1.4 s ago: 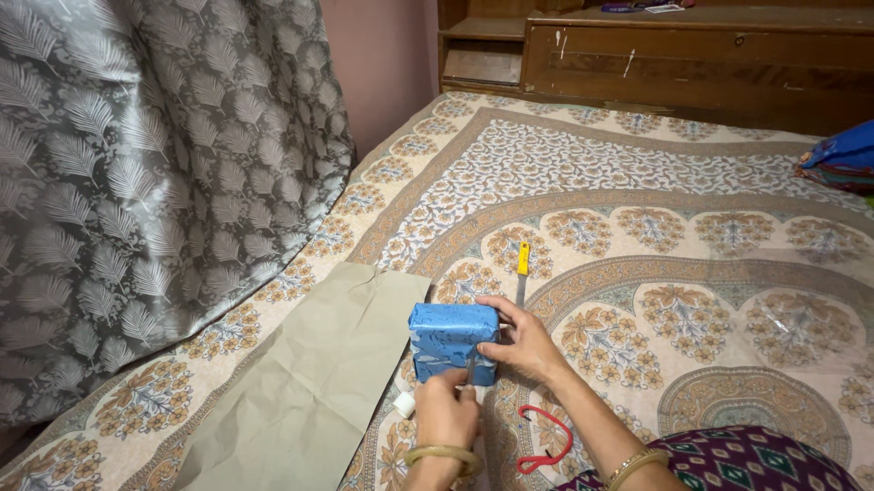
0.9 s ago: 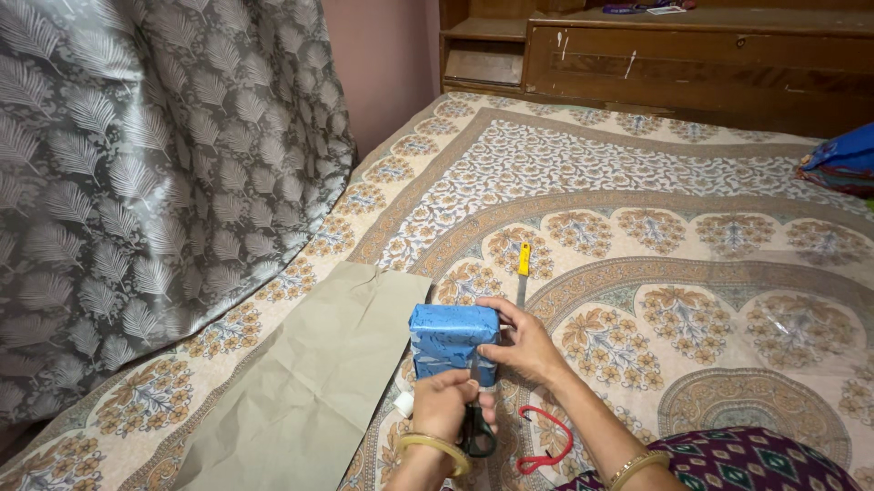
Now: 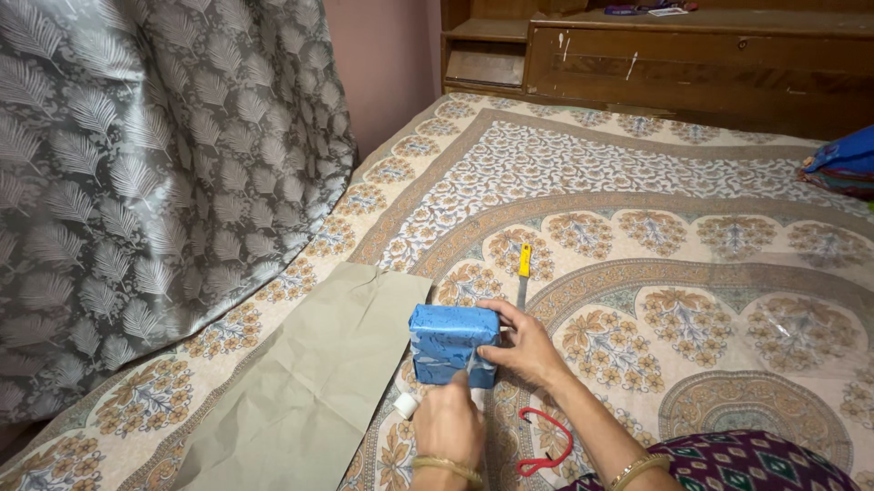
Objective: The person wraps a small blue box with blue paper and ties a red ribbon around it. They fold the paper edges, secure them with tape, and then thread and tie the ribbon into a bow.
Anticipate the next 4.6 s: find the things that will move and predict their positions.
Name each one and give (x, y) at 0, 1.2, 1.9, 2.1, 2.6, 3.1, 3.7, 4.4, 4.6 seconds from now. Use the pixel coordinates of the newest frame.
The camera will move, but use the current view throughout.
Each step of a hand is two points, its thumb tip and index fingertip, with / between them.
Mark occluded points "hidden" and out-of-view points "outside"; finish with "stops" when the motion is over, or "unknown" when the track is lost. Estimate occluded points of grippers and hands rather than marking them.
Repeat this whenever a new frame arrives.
blue wrapped box: (453, 344) (455, 345) (454, 341) (456, 342) (452, 336) (453, 333) (451, 331) (438, 330) (437, 329)
black-handled scissors: (468, 371) (457, 442) (490, 421) stops
red ribbon cord: (564, 445) (564, 445) (563, 440) (558, 443) (506, 421) (502, 415) stops
left hand: (461, 393)/(466, 379) (442, 441)/(437, 436) (515, 417)/(523, 412) (510, 418)/(517, 413) (466, 359)/(467, 353) (466, 357)/(464, 351) (466, 354)/(463, 347) (452, 355)/(450, 349) (450, 357)/(448, 350)
right hand: (480, 356)/(478, 306) (482, 358)/(476, 302) (484, 352)/(477, 300) (482, 349)/(476, 297) (482, 349)/(475, 298) (482, 349)/(476, 299) (481, 347)/(475, 299) (468, 348)/(460, 297) (467, 348)/(458, 296)

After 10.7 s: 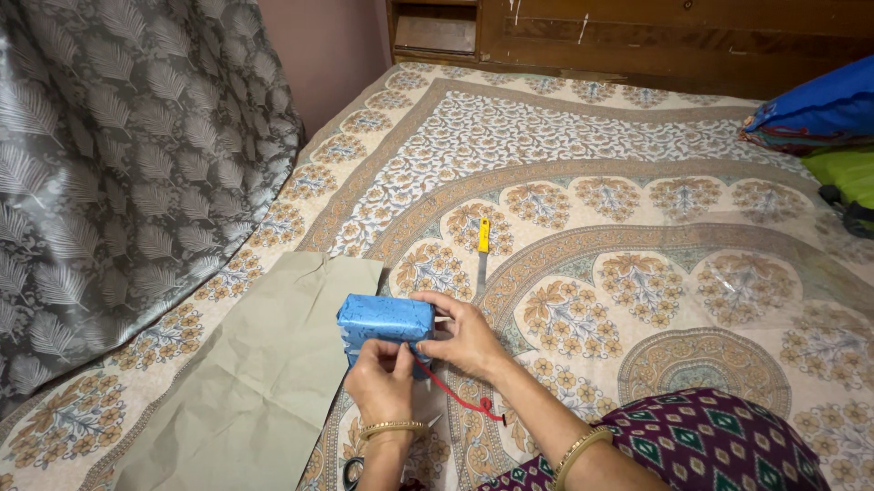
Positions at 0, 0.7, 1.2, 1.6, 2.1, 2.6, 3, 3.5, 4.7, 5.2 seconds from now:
blue wrapped box: (386, 330) (386, 329) (388, 335) (389, 337) (412, 354) (397, 362) (401, 365) (390, 370) (406, 357) (395, 358)
black-handled scissors: (356, 469) (356, 469) (356, 469) (413, 438) (361, 435) (356, 445) (353, 457) (330, 436) (349, 433) (363, 431)
red ribbon cord: (456, 397) (454, 396) (460, 417) stops
left hand: (404, 345)/(396, 353) (403, 351)/(397, 347) (399, 370)/(396, 365) (392, 429)/(393, 426) (372, 428)/(368, 419) (370, 423)/(371, 418) (372, 421)/(371, 423) (344, 398)/(349, 403) (365, 395)/(373, 402) (385, 404)/(390, 411)
right hand: (420, 351)/(411, 298) (419, 349)/(411, 296) (419, 350)/(411, 295) (420, 354)/(410, 296) (445, 369)/(416, 303) (391, 369)/(390, 315) (401, 372)/(400, 323) (404, 412)/(391, 353) (420, 366)/(395, 310) (397, 363)/(394, 323)

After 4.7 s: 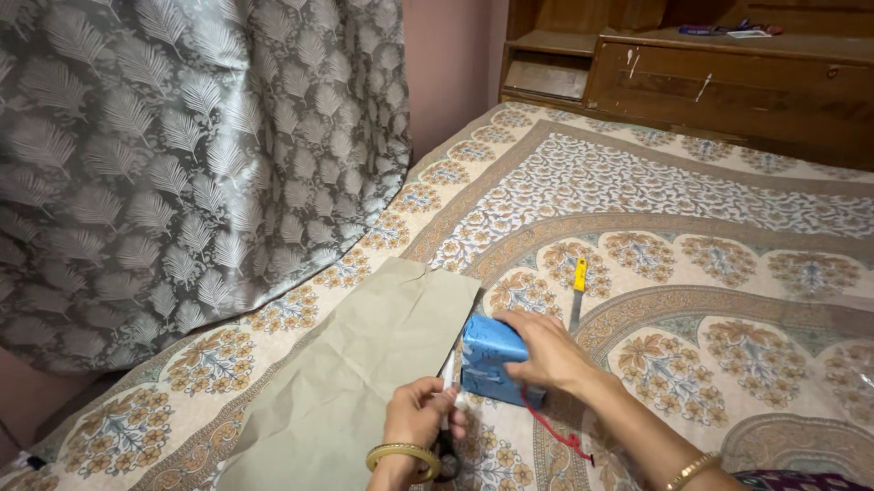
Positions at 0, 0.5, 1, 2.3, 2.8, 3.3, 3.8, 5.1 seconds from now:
black-handled scissors: (447, 413) (459, 415) (469, 409) (482, 409) (482, 403) (482, 402) (481, 403) (484, 424)
left hand: (454, 388)/(459, 396) (470, 400)/(473, 408) (480, 394)/(483, 400) (491, 390)/(495, 401) (490, 388)/(495, 396) (489, 387)/(492, 394) (487, 389)/(490, 396) (487, 393)/(495, 401)
right hand: (509, 371)/(491, 318) (490, 364)/(489, 328) (492, 361)/(494, 321) (499, 358)/(488, 324) (499, 358)/(487, 323) (501, 358)/(488, 325) (501, 357)/(486, 325) (497, 363)/(485, 327)

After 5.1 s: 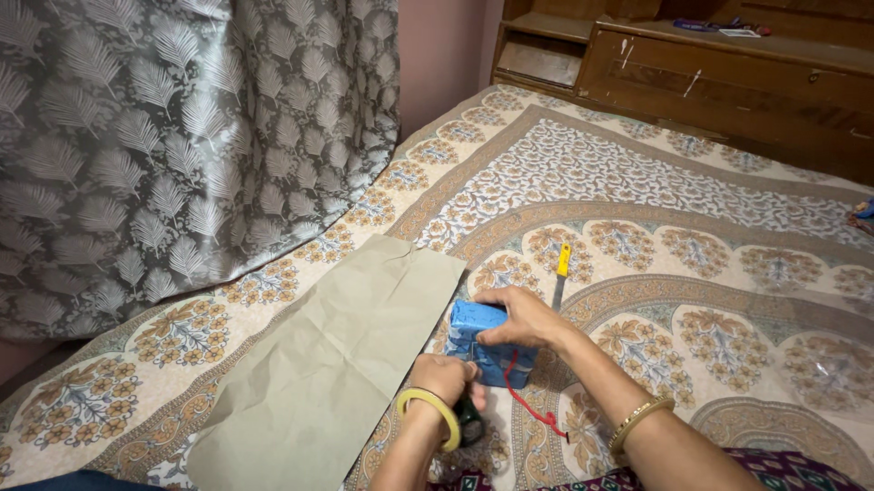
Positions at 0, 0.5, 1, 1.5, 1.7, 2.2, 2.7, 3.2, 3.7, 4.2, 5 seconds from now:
black-handled scissors: (467, 398) (466, 392) (470, 401) (465, 357) (468, 396) (470, 356) (472, 436) (490, 470) stops
red ribbon cord: (527, 406) (527, 406) (527, 406) (527, 406) (527, 406) (527, 406) (527, 406) (527, 406) (515, 390) (517, 374) (488, 375)
left hand: (471, 370)/(478, 378) (469, 365)/(475, 370) (466, 373)/(473, 385) (462, 374)/(459, 374) (466, 371)/(468, 376) (466, 372)/(462, 373) (466, 395)/(462, 407) (488, 415)/(489, 409) (556, 435)/(560, 431) (526, 392)/(525, 392) (459, 336)/(459, 333)

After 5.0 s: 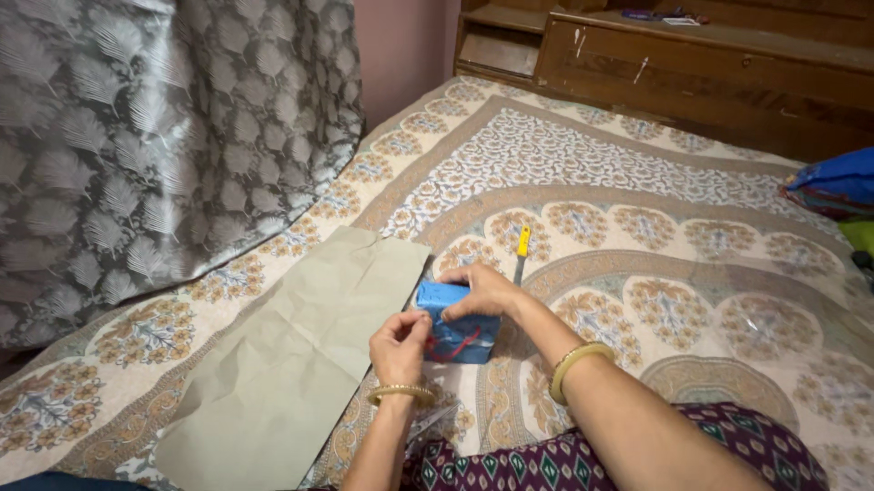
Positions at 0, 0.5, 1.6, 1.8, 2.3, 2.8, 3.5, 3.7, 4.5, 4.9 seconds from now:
left hand: (425, 319)/(424, 316) (430, 324)/(416, 319) (430, 330)/(426, 322) (434, 335)/(424, 332) (436, 335)/(423, 334) (439, 333)/(428, 332) (434, 332)/(422, 330) stops

